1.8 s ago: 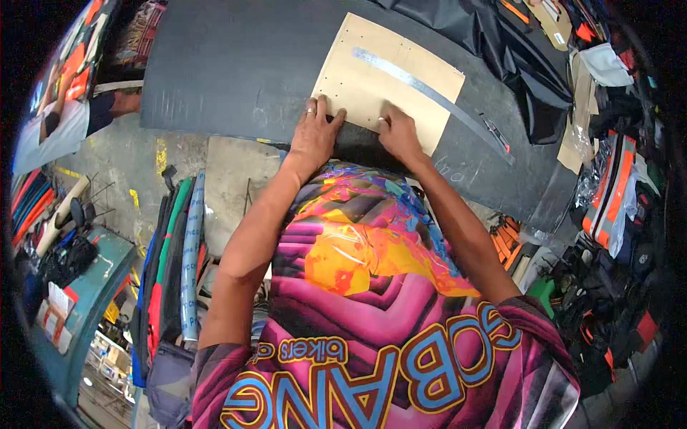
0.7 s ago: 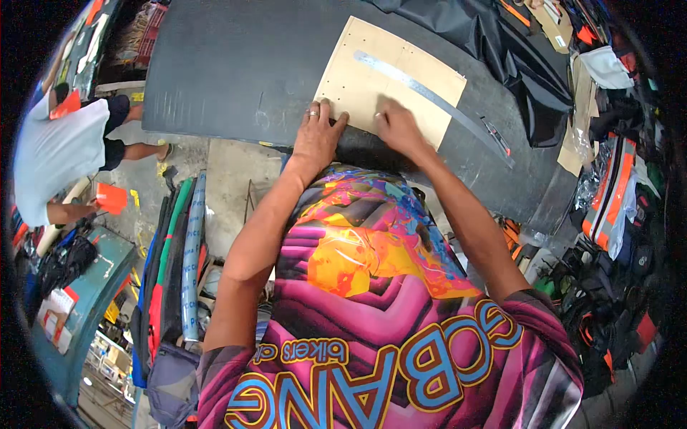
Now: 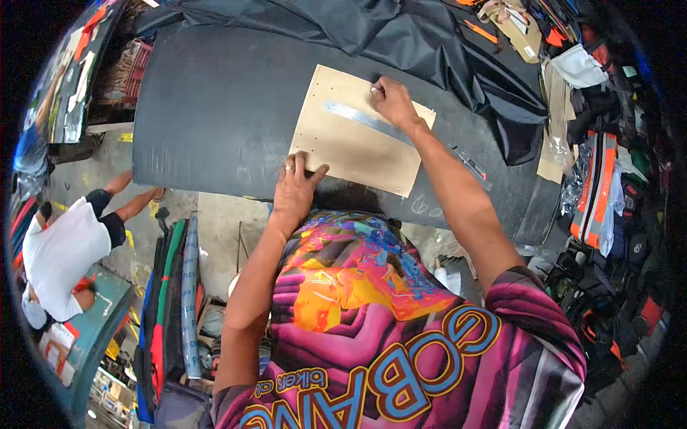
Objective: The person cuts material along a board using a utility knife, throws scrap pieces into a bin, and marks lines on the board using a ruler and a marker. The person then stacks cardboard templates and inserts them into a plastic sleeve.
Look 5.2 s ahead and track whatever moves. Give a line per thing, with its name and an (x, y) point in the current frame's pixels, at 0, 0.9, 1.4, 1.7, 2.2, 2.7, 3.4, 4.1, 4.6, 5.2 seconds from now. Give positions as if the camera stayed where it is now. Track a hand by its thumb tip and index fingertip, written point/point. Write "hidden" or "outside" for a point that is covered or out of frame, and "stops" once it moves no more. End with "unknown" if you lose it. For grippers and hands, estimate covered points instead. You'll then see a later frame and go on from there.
small white chalk piece: (375, 90) (378, 93) (380, 94) (383, 94) (379, 89) (375, 84) (387, 78) (349, 177) (344, 174) (358, 166)
right hand: (376, 90)/(378, 88) (375, 91)/(377, 88) (382, 94)/(384, 91) (384, 95)/(386, 92) (383, 98)/(379, 90) (376, 84)/(378, 81) (384, 82)/(390, 82) (348, 176)/(353, 174) (346, 178)/(347, 170) (358, 168)/(362, 167)

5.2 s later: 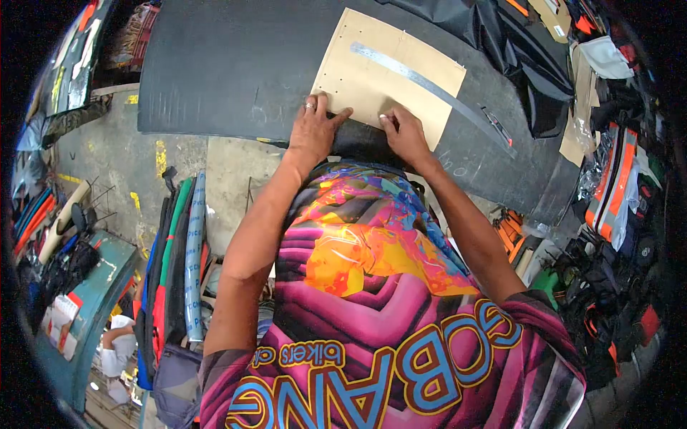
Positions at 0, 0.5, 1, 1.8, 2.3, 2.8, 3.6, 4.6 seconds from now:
small white chalk piece: (383, 116) (349, 95) (344, 92) (350, 81) (340, 78) (330, 75) (329, 77) (325, 90)
left hand: (330, 125)/(350, 110) (326, 128)/(334, 104) (328, 126)/(339, 104) (327, 128)/(338, 106) (329, 130)/(336, 109) (326, 132)/(336, 109) (328, 131)/(336, 110) (331, 129)/(333, 115)
right hand: (383, 118)/(388, 117) (349, 94)/(357, 93) (344, 92)/(350, 90) (351, 81)/(354, 77) (349, 91)/(336, 75) (332, 76)/(332, 71) (329, 77)/(331, 74) (326, 89)/(326, 85)

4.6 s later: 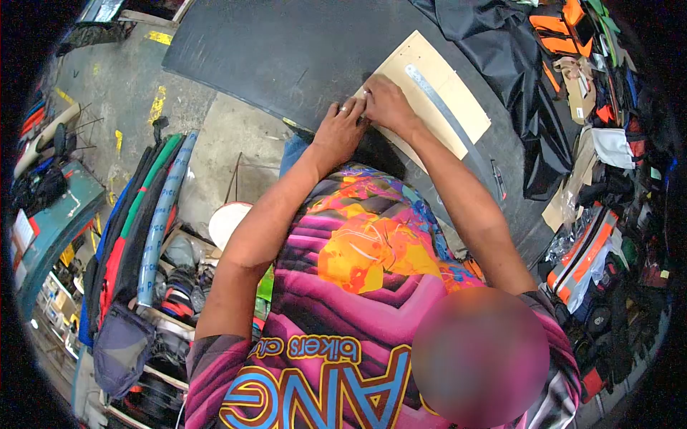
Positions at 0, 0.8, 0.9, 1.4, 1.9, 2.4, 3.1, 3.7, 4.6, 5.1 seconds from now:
small white chalk piece: (366, 93) (365, 93) (364, 93) (396, 81) (377, 88) (392, 77) (413, 63) (405, 55) (414, 49) (420, 52)
right hand: (368, 93)/(369, 89) (366, 99)/(367, 90) (365, 97)/(366, 91) (395, 83)/(399, 83) (381, 88)/(381, 84) (383, 109)/(373, 90) (414, 62)/(416, 60) (406, 53)/(408, 54) (415, 47)/(417, 46) (410, 48)/(414, 46)

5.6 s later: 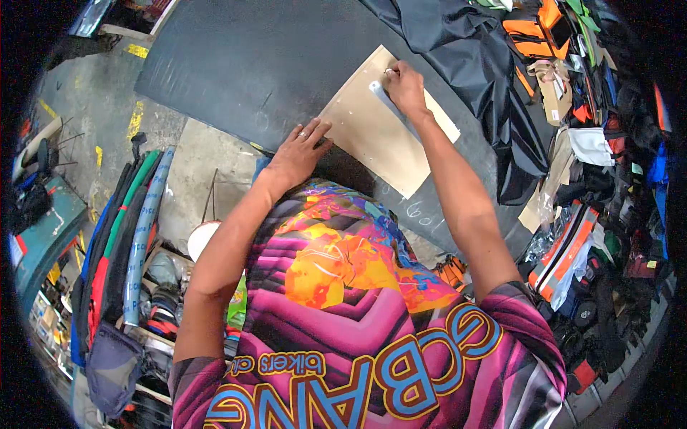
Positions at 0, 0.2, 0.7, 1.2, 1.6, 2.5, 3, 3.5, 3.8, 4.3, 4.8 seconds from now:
small white chalk piece: (389, 71) (385, 72) (385, 73) (381, 82) (380, 85) (377, 93) (362, 106) (346, 120) (344, 125) (333, 136) (349, 137)
long steel ruler: (416, 136) (416, 136) (419, 142) (413, 150) (421, 149) stops
right hand: (388, 70)/(391, 71) (385, 72)/(388, 70) (388, 76)/(392, 75) (381, 81)/(383, 80) (377, 81)/(378, 72) (379, 97)/(382, 76) (373, 82)/(376, 61) (356, 122)/(351, 99) (349, 130)/(344, 107) (340, 141)/(330, 117) (352, 144)/(346, 121)

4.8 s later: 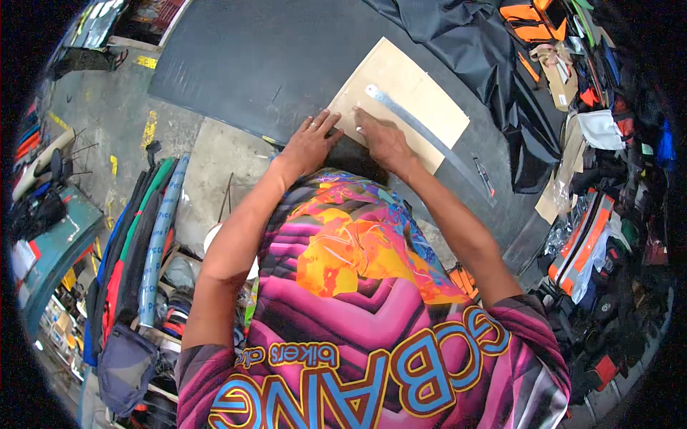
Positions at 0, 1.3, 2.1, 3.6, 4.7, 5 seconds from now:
small white chalk piece: (359, 129) (372, 154) (406, 116) (441, 134) (406, 165) (389, 182)
left hand: (325, 147)/(341, 131) (315, 142)/(337, 119) (309, 146)/(335, 124) (307, 133)/(327, 117) (294, 125)/(317, 104) (297, 124)/(321, 104)
right hand: (362, 136)/(355, 113) (377, 154)/(373, 137) (407, 121)/(411, 104) (445, 136)/(450, 130) (411, 167)/(419, 152) (393, 186)/(395, 178)

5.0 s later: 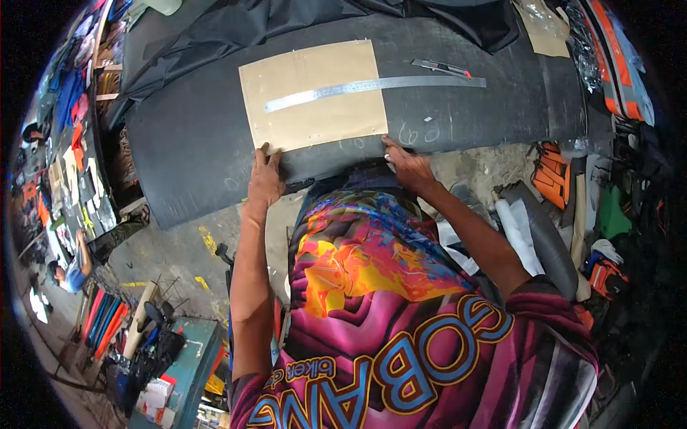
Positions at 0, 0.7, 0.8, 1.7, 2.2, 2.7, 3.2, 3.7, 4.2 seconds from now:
small white chalk piece: (386, 157) (385, 144) (384, 143) (394, 140) (450, 122) (451, 107) outside (433, 95) (459, 109)
left hand: (276, 179)/(279, 149) (282, 176)/(282, 145) (282, 176)/(282, 145) (304, 160)/(304, 138) unknown
right hand: (392, 158)/(390, 149) (387, 147)/(384, 136) (388, 143)/(386, 133) (394, 140)/(395, 132) (450, 113)/(449, 115) (452, 100)/(452, 102) outside (433, 95)/(429, 86) (457, 110)/(455, 103)

